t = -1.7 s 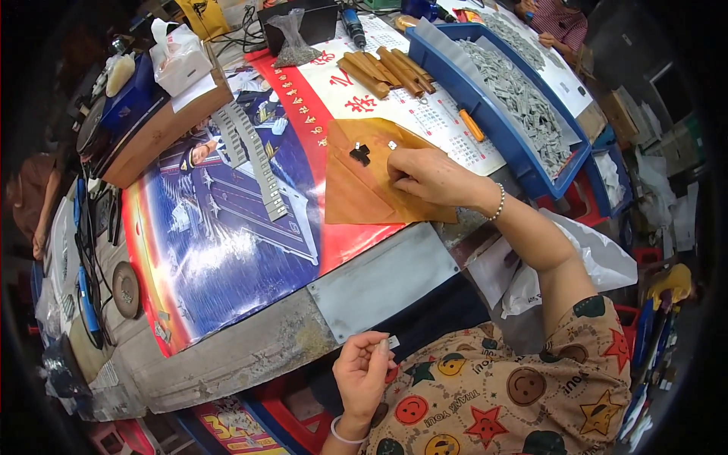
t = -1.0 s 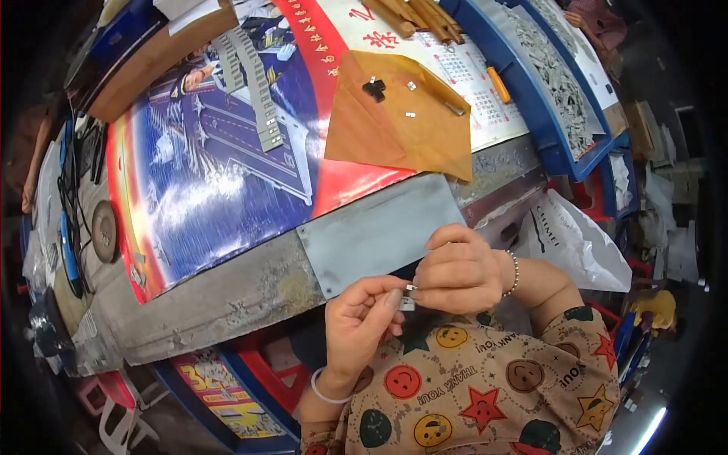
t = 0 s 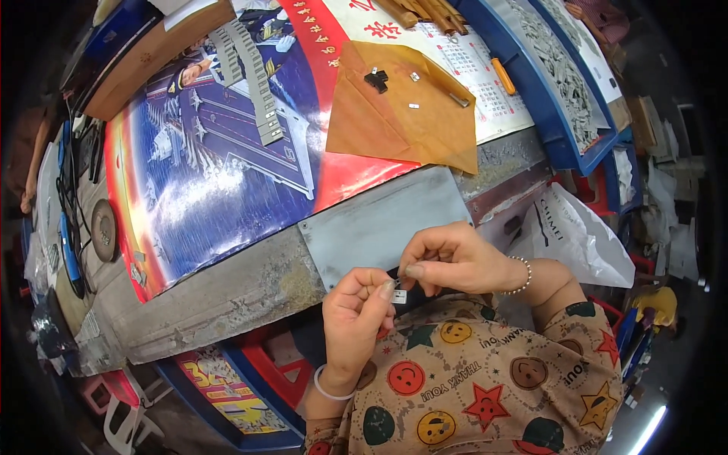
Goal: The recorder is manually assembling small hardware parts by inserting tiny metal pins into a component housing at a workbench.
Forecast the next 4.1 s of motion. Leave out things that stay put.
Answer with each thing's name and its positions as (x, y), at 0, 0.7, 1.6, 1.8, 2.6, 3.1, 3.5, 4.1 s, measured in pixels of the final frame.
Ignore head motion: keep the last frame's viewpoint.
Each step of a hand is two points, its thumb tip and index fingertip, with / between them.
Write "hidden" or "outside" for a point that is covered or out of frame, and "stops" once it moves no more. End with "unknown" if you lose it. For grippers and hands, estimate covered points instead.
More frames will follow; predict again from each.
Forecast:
small grey housing: (399, 297) (390, 284) (378, 286) (384, 290) (393, 296) (390, 294) (385, 298) (387, 301)
left hand: (386, 283)/(388, 279) (377, 289)/(364, 268) (377, 297)/(355, 289) (386, 300)/(361, 294) (387, 301)/(365, 280) (382, 301)/(364, 279) (373, 298)/(358, 275) (381, 308)/(372, 288)
right hand: (411, 271)/(406, 272) (406, 283)/(409, 278) (390, 285)/(398, 272) (389, 285)/(388, 279) (405, 295)/(388, 280) (400, 294)/(388, 280) (400, 304)/(389, 287) (404, 306)/(397, 287)

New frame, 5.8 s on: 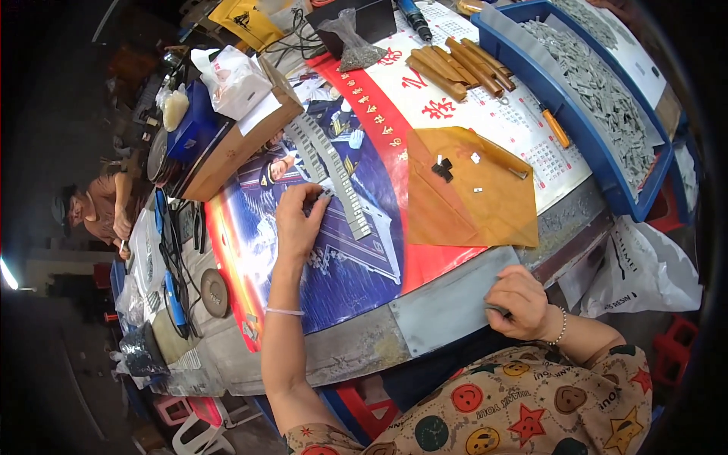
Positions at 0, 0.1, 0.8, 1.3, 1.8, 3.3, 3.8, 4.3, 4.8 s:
small grey housing: hidden hidden hidden hidden (255, 333) (426, 358) (439, 358) (450, 353) (444, 356)
left hand: (324, 199)/(317, 191) (323, 197)/(316, 190) (322, 188)/(317, 186) (295, 274)/(292, 270) (264, 351)/(260, 346) (417, 375)/(414, 340) (431, 370)/(427, 361) (436, 366)/(418, 350) (442, 366)/(427, 346)
right hand: (491, 305)/(492, 299) (491, 305)/(492, 300) (492, 304)/(493, 301) (495, 298)/(494, 297) (499, 286)/(495, 288) (438, 376)/(428, 366) (452, 372)/(448, 369) (462, 351)/(451, 338) (456, 359)/(451, 350)

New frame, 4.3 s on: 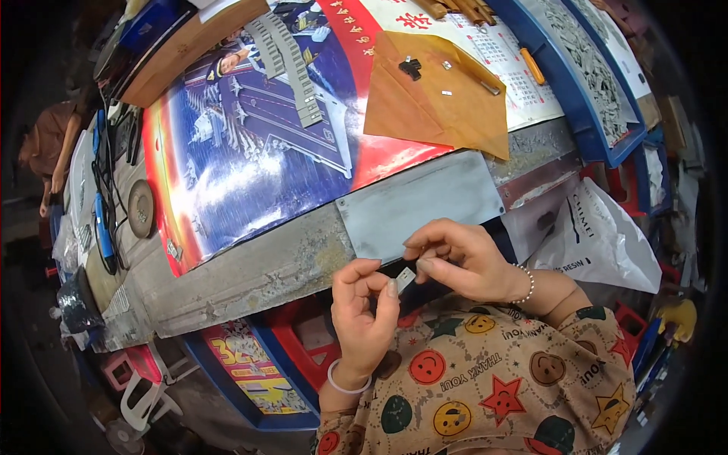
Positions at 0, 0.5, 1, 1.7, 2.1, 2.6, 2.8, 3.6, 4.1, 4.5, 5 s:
small grey housing: (404, 279) (396, 283) (399, 282) (404, 283) (409, 283) (416, 283) (419, 284) (420, 281) (414, 284) (408, 272) (407, 272)
tiny metal clip: (446, 93) (446, 93) (446, 93) (436, 96) (437, 93) hidden hidden hidden (414, 271) (412, 268) hidden
left hand: (392, 285)/(371, 263) (399, 286)/(380, 260) (398, 286)/(387, 262) (399, 288)/(391, 265) unknown
right hand: (427, 264)/(413, 246) (418, 275)/(411, 264) (468, 99)/(468, 95) (449, 97)/(452, 94) (444, 96)/(441, 89) (452, 100)/(450, 93) (456, 139)/(455, 133) (434, 265)/(426, 251) (424, 272)/(426, 266) (421, 267)/(423, 266) (421, 268)/(423, 259)

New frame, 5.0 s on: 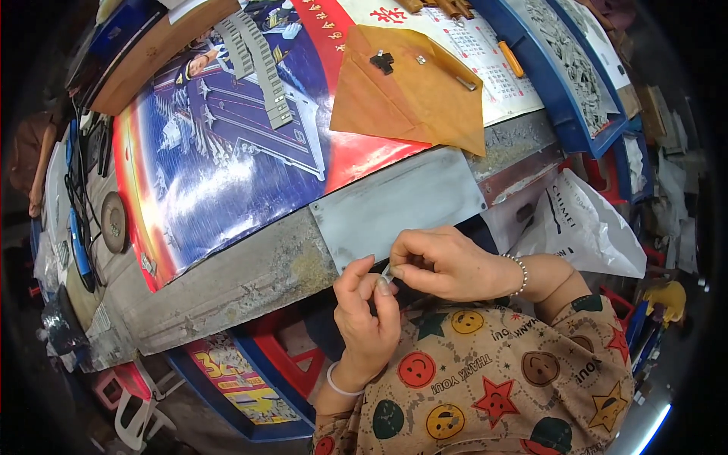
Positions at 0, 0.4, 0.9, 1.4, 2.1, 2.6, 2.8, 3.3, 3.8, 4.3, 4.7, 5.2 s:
small grey housing: (387, 275) (390, 275) (391, 286) (388, 286) (396, 290) (398, 286) (397, 283) (327, 245) (234, 113) (245, 89) (248, 82) (244, 81)
left hand: (382, 284)/(363, 259) (389, 286)/(372, 271) (388, 292)/(375, 285) (375, 291)/(357, 268) (383, 291)/(370, 264) (395, 297)/(385, 272) (389, 296)/(383, 273) (318, 261)/(313, 241) (232, 124)/(228, 112) (239, 101)/(233, 94) (242, 93)/(237, 90) (193, 167)/(187, 161)
right hand: (402, 272)/(403, 263) (402, 272)/(405, 265) (391, 277)/(386, 270) (395, 271)/(385, 272) (410, 293)/(398, 281) (415, 292)/(408, 273) (413, 289)/(405, 270) (436, 228)/(437, 210) (437, 209)/(442, 198) (437, 211)/(442, 202) (436, 210)/(439, 202) (442, 201)/(442, 195)

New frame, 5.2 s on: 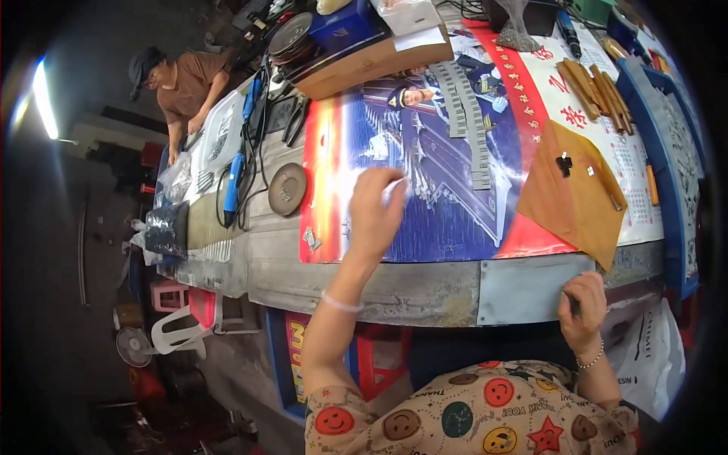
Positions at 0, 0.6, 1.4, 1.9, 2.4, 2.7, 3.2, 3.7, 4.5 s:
small grey housing: hidden (313, 235) (363, 243) (358, 245) (442, 331) (489, 347) (511, 341) (506, 339) (501, 339)
small grey housing: hidden (311, 232) (370, 232) stops
small grey housing: hidden (314, 239) (386, 241) stops
left hand: (398, 186)/(395, 179) (320, 239)/(304, 225) (352, 260)/(347, 246) (360, 251)/(355, 238) (442, 332)/(436, 325) (491, 351)/(486, 345) (500, 356)/(501, 332) (499, 342)/(501, 322) (494, 339)/(500, 326)
right hand: (567, 295)/(570, 291) (567, 289)/(570, 287) (563, 288)/(568, 286) (563, 289)/(568, 287) (503, 347)/(503, 333) (509, 342)/(489, 341) (519, 347)/(518, 333) (513, 345)/(512, 325) (597, 179)/(590, 165)

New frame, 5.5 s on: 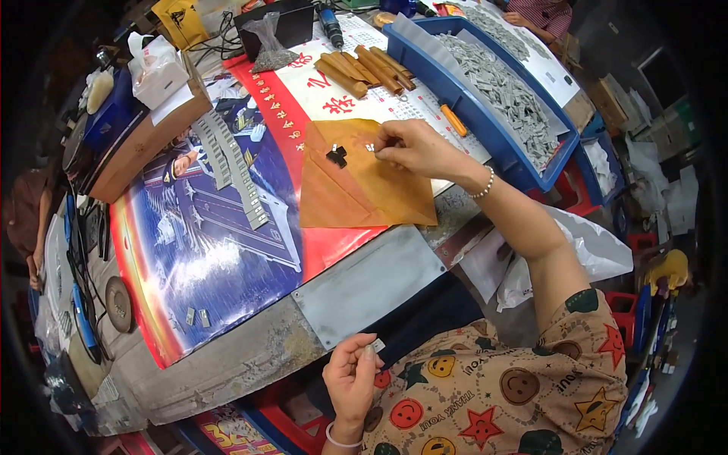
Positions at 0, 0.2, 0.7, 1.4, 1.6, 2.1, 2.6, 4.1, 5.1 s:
small grey housing: (377, 346) (380, 346) (382, 322) (375, 326) (371, 329) (379, 332) (377, 342) (372, 334) (376, 335)
tiny metal clip: (377, 154) (379, 180) (385, 302) (367, 311) (364, 310) (371, 317) (375, 322) (366, 319) (371, 326)
left hand: (369, 349)/(370, 336) (372, 348)/(374, 338) (371, 321)/(371, 309) (363, 320)/(361, 317) (357, 320)/(360, 318) (366, 324)/(369, 321) (363, 331)/(371, 325) (358, 330)/(361, 322) (365, 333)/(367, 326)
right hand: (381, 153)/(382, 149) (384, 178)/(388, 177) (398, 298)/(393, 293) (376, 301)/(362, 291) (374, 299)/(366, 302) (374, 317)/(377, 315) (395, 330)/(387, 321) (381, 315)/(377, 311) (374, 324)/(374, 321)

